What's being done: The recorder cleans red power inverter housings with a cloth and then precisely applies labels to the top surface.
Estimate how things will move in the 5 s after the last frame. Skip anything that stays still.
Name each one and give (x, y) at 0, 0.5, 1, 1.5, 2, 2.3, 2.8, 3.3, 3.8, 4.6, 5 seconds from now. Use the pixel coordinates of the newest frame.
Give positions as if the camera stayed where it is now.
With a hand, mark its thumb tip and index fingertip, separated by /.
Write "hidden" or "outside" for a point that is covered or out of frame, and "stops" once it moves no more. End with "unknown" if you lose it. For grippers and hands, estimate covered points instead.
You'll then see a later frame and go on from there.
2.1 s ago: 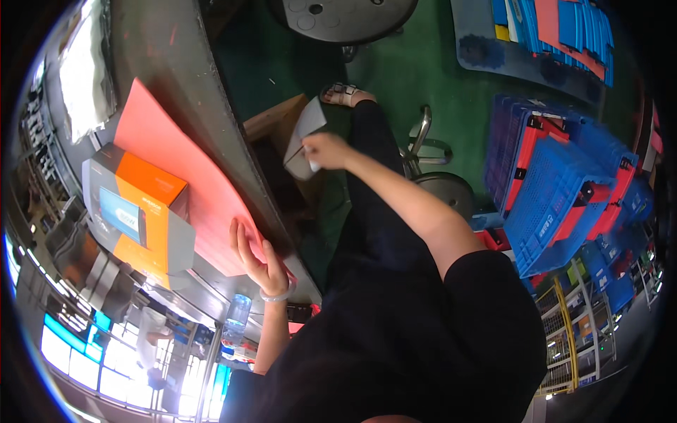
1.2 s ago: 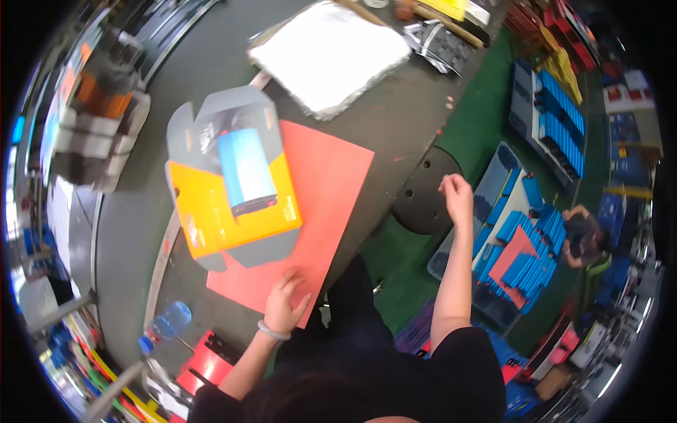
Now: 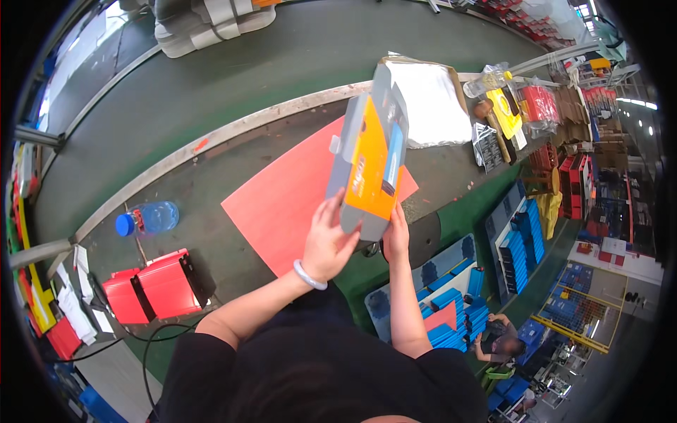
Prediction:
orange and grey product box: (370, 153) (366, 170) (341, 168) stops
left hand: (354, 235)/(358, 220) (337, 257)/(339, 237) (298, 248)/(293, 224) (284, 249)/(283, 221) (246, 311)/(246, 305) (255, 318)/(255, 312) (256, 329)/(255, 324) (197, 309)/(211, 310) (204, 299)/(216, 303) (246, 270)/(232, 269) (229, 260)/(219, 269)
right hand: (392, 206)/(389, 194) (388, 214)/(389, 199) (361, 215)/(367, 207) (328, 272)/(325, 271) (303, 310)/(308, 308) (318, 306)/(323, 304) (310, 303)/(303, 294) (286, 282)/(289, 275) (291, 295)/(292, 288) (326, 288)/(328, 281) (312, 266)/(328, 252)

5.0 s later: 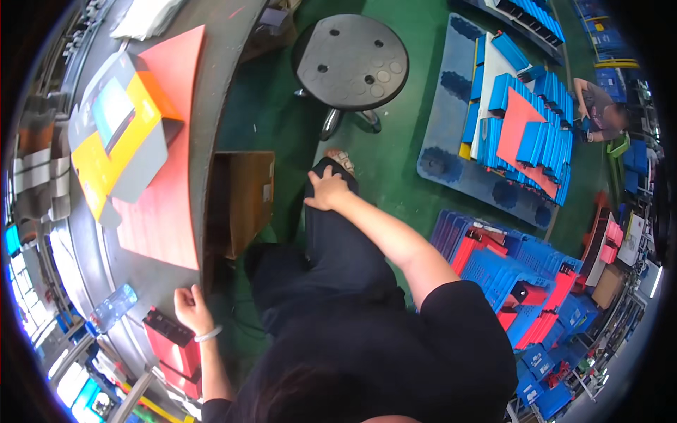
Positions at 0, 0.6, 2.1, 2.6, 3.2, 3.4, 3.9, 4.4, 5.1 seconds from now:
white-backed orange label strip: hidden hidden (253, 23) outside (354, 6) (356, 8) (338, 11) (308, 7) (276, 6)
1000W label backing sheet: hidden hidden hidden outside (260, 9) (261, 7) (249, 77) (267, 117) (287, 137)
left hand: (192, 285)/(191, 301) (186, 280)/(191, 293) (258, 36)/(259, 40) (339, 20)/(342, 17) (269, 32)/(265, 26) (269, 29)/(267, 29) (235, 108)/(236, 113) (268, 142)/(264, 149) (280, 163)/(278, 166)
right hand: (305, 203)/(311, 172) (310, 177)/(315, 160) (314, 25)/(317, 22) (360, 2)/(357, 3) (361, 3)/(360, 3) (361, 4)/(359, 4) (340, 10)/(343, 6) outside (291, 15)/(294, 12)

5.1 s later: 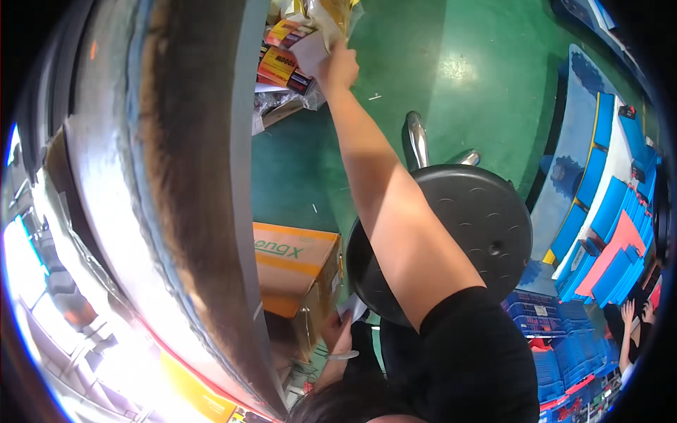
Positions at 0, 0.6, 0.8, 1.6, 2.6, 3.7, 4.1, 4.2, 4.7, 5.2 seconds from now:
white-backed orange label strip: (301, 44) (257, 65) (261, 49) hidden hidden hidden hidden hidden hidden hidden
1000W label backing sheet: (354, 308) (350, 306) (348, 306) (322, 409) outside outside outside outside outside outside
left hand: (347, 312)/(346, 309) (348, 308)/(345, 303) (346, 308)/(344, 303) (340, 393)/(340, 395) outside outside outside outside outside outside
right hand: (331, 56)/(336, 49) (273, 63)/(272, 58) (288, 57)/(292, 52) (394, 324)/(397, 322) outside outside outside outside (219, 413)/(207, 405) (243, 409)/(256, 403)

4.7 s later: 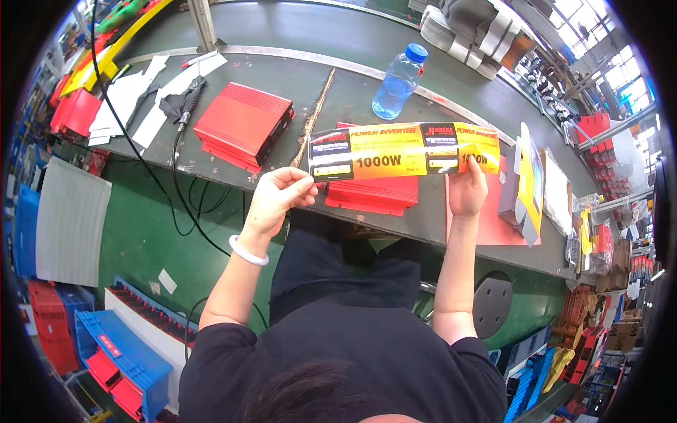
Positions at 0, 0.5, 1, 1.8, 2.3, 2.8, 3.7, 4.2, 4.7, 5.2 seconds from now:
1000W label backing sheet: (404, 150) (389, 165) (394, 166) (401, 174) (400, 173) (379, 162) (261, 92) (283, 89) stops
yellow and black 1000W sticker: hidden hidden hidden hidden hidden (411, 154) (467, 130) (420, 136) (386, 141) (386, 142)
left hand: (307, 180)/(310, 178) (327, 186)/(331, 183) (351, 200)/(355, 194) (369, 213)/(371, 208) (368, 214)/(370, 210) (358, 173)/(354, 173) (185, 95)/(174, 92) (382, 142)/(386, 129) (352, 137)/(359, 123) (337, 138)/(348, 126)
right hand: (473, 161)/(469, 142) (442, 175)/(441, 196) (366, 203)/(371, 191) (383, 218)/(386, 210) (381, 213)/(383, 206) (426, 165)/(422, 164) (493, 151)/(483, 139) (378, 159)/(387, 154) (421, 165)/(464, 152) (431, 164)/(431, 157)

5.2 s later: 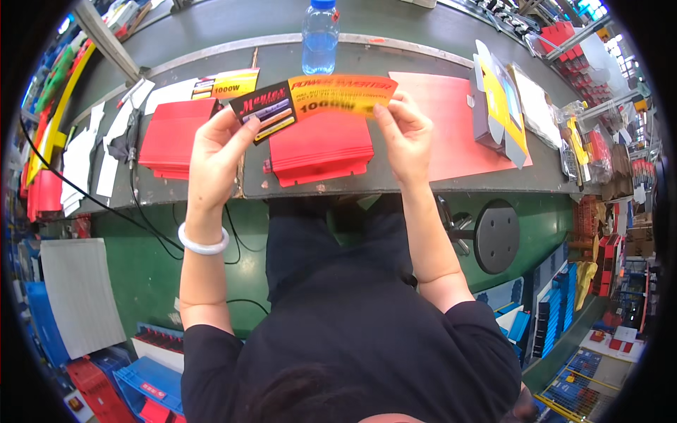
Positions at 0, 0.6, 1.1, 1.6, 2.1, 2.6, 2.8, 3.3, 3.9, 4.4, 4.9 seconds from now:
yellow and black 1000W sticker: (312, 103) (315, 90) (319, 118) (317, 123) (322, 132) stops
left hand: (256, 119)/(264, 103) (241, 103)/(238, 95) (266, 124)/(249, 108) (266, 128)/(246, 109) (275, 135)/(252, 112) (276, 137)/(257, 111) stops
right hand: (373, 109)/(371, 101) (384, 95)/(389, 90) (375, 119)/(379, 113) (374, 121)/(380, 110) (375, 131)/(380, 116) stops

